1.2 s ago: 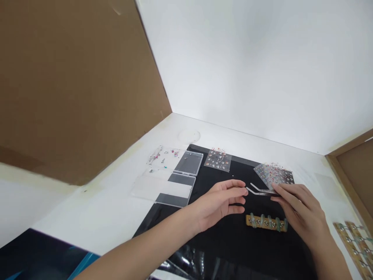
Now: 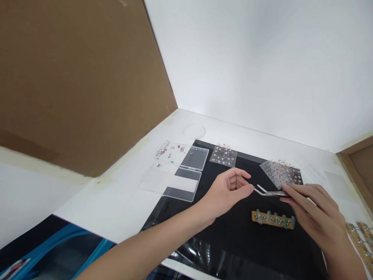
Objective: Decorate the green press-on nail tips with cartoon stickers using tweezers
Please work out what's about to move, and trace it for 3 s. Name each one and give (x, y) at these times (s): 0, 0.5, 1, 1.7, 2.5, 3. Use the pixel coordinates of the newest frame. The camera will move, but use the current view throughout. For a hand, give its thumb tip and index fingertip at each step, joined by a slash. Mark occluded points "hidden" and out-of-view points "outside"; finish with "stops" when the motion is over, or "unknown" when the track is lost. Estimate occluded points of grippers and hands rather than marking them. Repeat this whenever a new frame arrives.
curved metal tweezers: (276, 194) (273, 195) (274, 194) (316, 217) stops
left hand: (256, 186)/(248, 180) (251, 190)/(247, 175) (253, 186)/(249, 175) (249, 182)/(247, 179) (250, 188)/(250, 183) (251, 189)/(251, 184)
right hand: (287, 194)/(284, 184) (287, 195)/(282, 186) (284, 194)/(279, 184) (331, 216)/(325, 206) (342, 228)/(329, 207) (342, 233)/(331, 213)

